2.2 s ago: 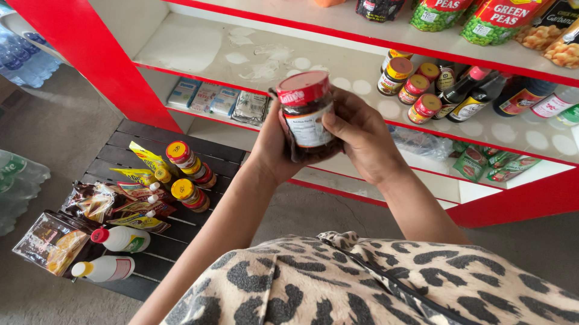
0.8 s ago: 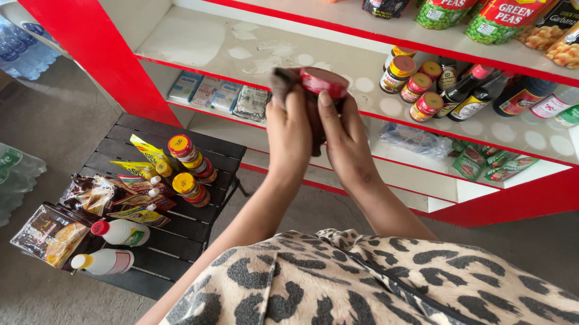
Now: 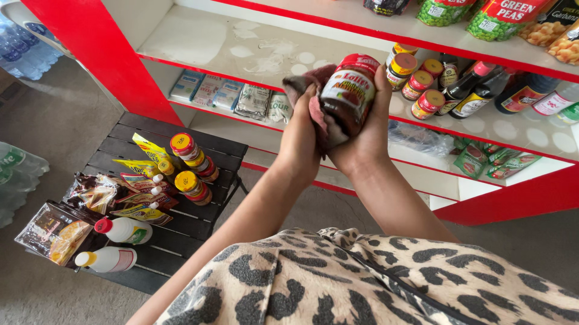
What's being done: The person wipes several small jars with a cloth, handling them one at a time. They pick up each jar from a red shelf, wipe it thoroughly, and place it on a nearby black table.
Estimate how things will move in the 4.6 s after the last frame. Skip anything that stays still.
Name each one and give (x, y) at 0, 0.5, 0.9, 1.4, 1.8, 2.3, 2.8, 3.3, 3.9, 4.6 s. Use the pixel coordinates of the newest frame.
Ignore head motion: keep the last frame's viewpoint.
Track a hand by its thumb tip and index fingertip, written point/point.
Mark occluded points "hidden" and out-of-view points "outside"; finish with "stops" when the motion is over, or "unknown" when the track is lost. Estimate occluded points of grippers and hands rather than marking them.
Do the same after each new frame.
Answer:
dark jar with red lid: (349, 95) (353, 100) (343, 84) (323, 120) (343, 130) (357, 126) (334, 127) (339, 103) (323, 130) (343, 143)
pink and grey cloth: (312, 101) (297, 96) (302, 89) (306, 166) (288, 120) (344, 74) (302, 89) (272, 118) (294, 82) (283, 109)
left hand: (308, 87)/(328, 84) (304, 106)/(295, 69) (302, 76)/(322, 69) (296, 129)/(308, 149) (290, 133)/(295, 98) (348, 79)/(349, 68) (298, 70)/(324, 83) (264, 112)/(272, 90) (292, 83)/(311, 95) (264, 92)/(292, 78)
right hand: (388, 70)/(337, 75) (390, 80)/(345, 79) (368, 74)/(331, 72) (312, 133)/(319, 99) (333, 159)/(328, 119) (337, 157)/(339, 109) (312, 152)/(326, 107) (320, 133)/(328, 93) (313, 161)/(319, 105) (341, 167)/(329, 137)

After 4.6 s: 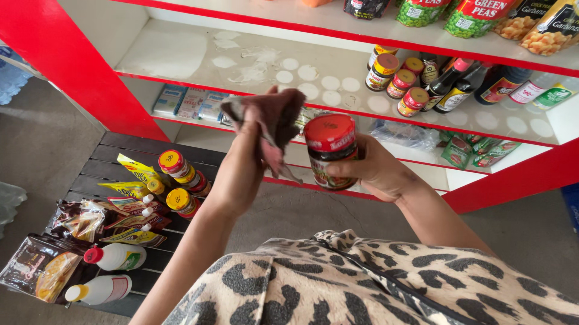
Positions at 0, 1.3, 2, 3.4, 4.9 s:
dark jar with red lid: (331, 151) (394, 140) (441, 157) (439, 162) hidden
pink and grey cloth: (270, 122) (357, 98) (408, 151) (402, 173) (349, 116)
left hand: (250, 107)/(276, 90) (358, 98)/(370, 87) (409, 137)/(407, 130) (394, 143)/(414, 151) (354, 129)/(332, 109)
right hand: (331, 174)/(317, 145) (420, 125)/(372, 131) (472, 137)/(419, 130) (462, 133)/(436, 129) (337, 174)/(336, 140)

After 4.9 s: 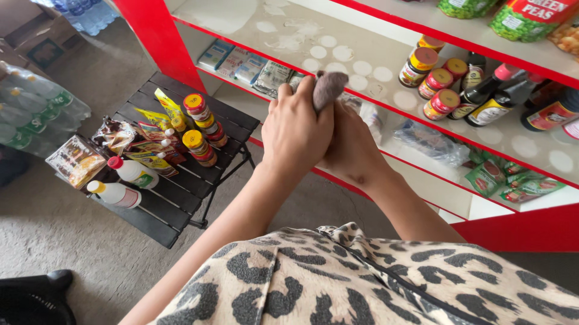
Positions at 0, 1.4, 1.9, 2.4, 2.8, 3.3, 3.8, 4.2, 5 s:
dark jar with red lid: hidden (175, 109) (167, 132) (179, 162) (188, 166) (183, 164) stops
pink and grey cloth: (327, 90) (184, 144) (158, 166) (153, 175) (171, 177) (177, 176) (179, 158) (224, 141) (329, 153)
left hand: (327, 104)/(314, 80) (180, 110)/(188, 109) (153, 154)/(163, 161) (149, 161)/(155, 160) (163, 167)/(167, 166) (158, 166)/(163, 165) (160, 151)/(174, 144) (215, 134)/(228, 135) (311, 137)/(323, 137)
right hand: (303, 150)/(311, 115) (149, 129)/(152, 89) (149, 145)/(150, 115) (172, 171)/(168, 145) (181, 173)/(179, 157) (191, 169)/(188, 158) (182, 141)/(185, 143) (235, 117)/(237, 118) (430, 119)/(456, 123)

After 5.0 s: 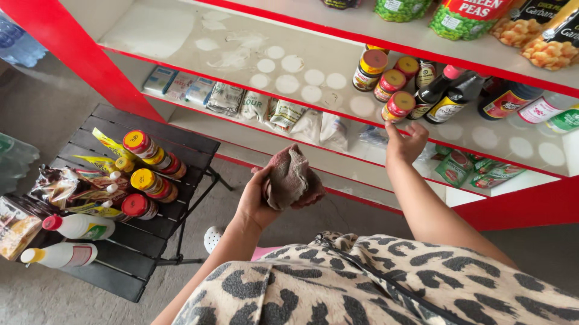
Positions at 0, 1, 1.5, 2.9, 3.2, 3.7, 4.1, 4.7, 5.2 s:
small jar with yellow and red lid: (398, 107) (376, 136) (385, 166) (374, 176) (369, 181) (387, 188) (363, 189) (345, 149) (364, 148)
pink and grey cloth: (291, 178) (295, 162) (393, 154) (365, 155) (358, 159) (383, 187) (363, 165) (314, 158) (352, 170)
left hand: (270, 165)/(284, 162) (253, 148)/(298, 137) (405, 181)/(413, 154) (370, 167)/(353, 144) (366, 169)/(357, 161) (408, 204)/(409, 184) (375, 183)/(358, 168) (299, 133)/(333, 130) (351, 179)/(358, 130)
right hand: (388, 122)/(413, 123) (375, 141)/(390, 136) (371, 181)/(386, 152) (350, 209)/(377, 177) (356, 220)/(395, 155) (419, 173)/(360, 189) (348, 228)/(382, 159) (360, 171)/(359, 148) (362, 185)/(371, 147)

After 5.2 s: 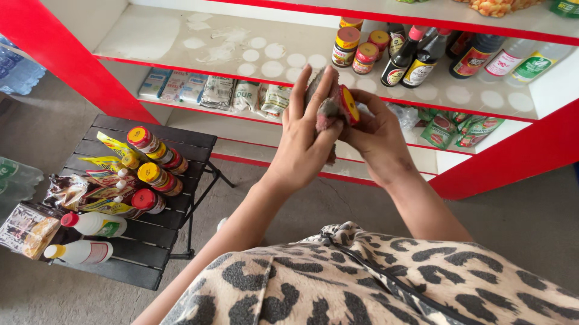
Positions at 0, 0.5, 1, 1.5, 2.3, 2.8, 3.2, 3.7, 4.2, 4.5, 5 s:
small jar with yellow and red lid: (342, 107) (312, 135) (330, 143) (312, 143) (320, 127) (327, 134) (309, 166) (324, 136) (360, 131) (341, 137) (329, 136)
pink and grey cloth: (324, 107) (294, 154) (312, 118) (297, 155) (282, 129) (308, 115) (299, 192) (287, 137) (348, 125) (320, 154) (313, 170)
left hand: (322, 113)/(325, 70) (297, 109)/(320, 128) (326, 147)/(328, 101) (301, 112)/(319, 123) (255, 105)/(280, 110) (320, 110)/(311, 104) (296, 148)/(316, 160) (289, 120)/(284, 122) (351, 152)/(361, 104) (326, 109)/(347, 126) (312, 130)/(330, 147)
right hand: (338, 128)/(343, 96) (320, 165)/(308, 107) (340, 106)/(328, 134) (319, 129)/(317, 112) (347, 113)/(325, 125) (332, 114)/(327, 120) (310, 184)/(290, 150) (332, 143)/(330, 114) (368, 119)/(356, 107) (362, 134)/(350, 110) (350, 146)/(339, 114)

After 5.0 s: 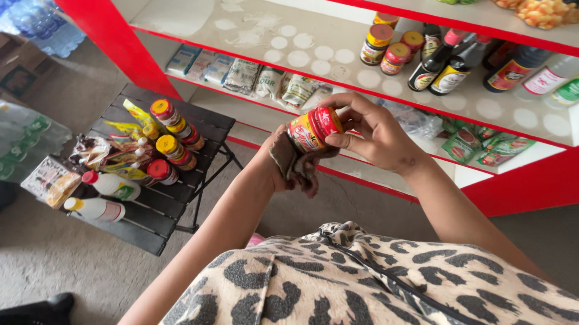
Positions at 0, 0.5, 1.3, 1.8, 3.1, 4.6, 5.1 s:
small jar with yellow and red lid: (314, 129) (284, 98) (142, 117) (108, 115) (52, 136) (65, 105) (91, 136)
pink and grey cloth: (297, 162) (255, 121) (135, 107) (61, 96) (70, 120) (72, 134) (117, 182)
left hand: (301, 121)/(316, 141) (255, 104)/(251, 85) (131, 83)/(137, 85) (60, 93)/(75, 94) (56, 86)/(86, 100) (38, 119)/(79, 104) (87, 155)/(113, 160)
right hand: (328, 142)/(322, 107) (303, 89)/(302, 93) (144, 135)/(126, 52) (96, 127)/(96, 106) (43, 168)/(37, 98) (57, 128)/(67, 96) (88, 162)/(87, 135)

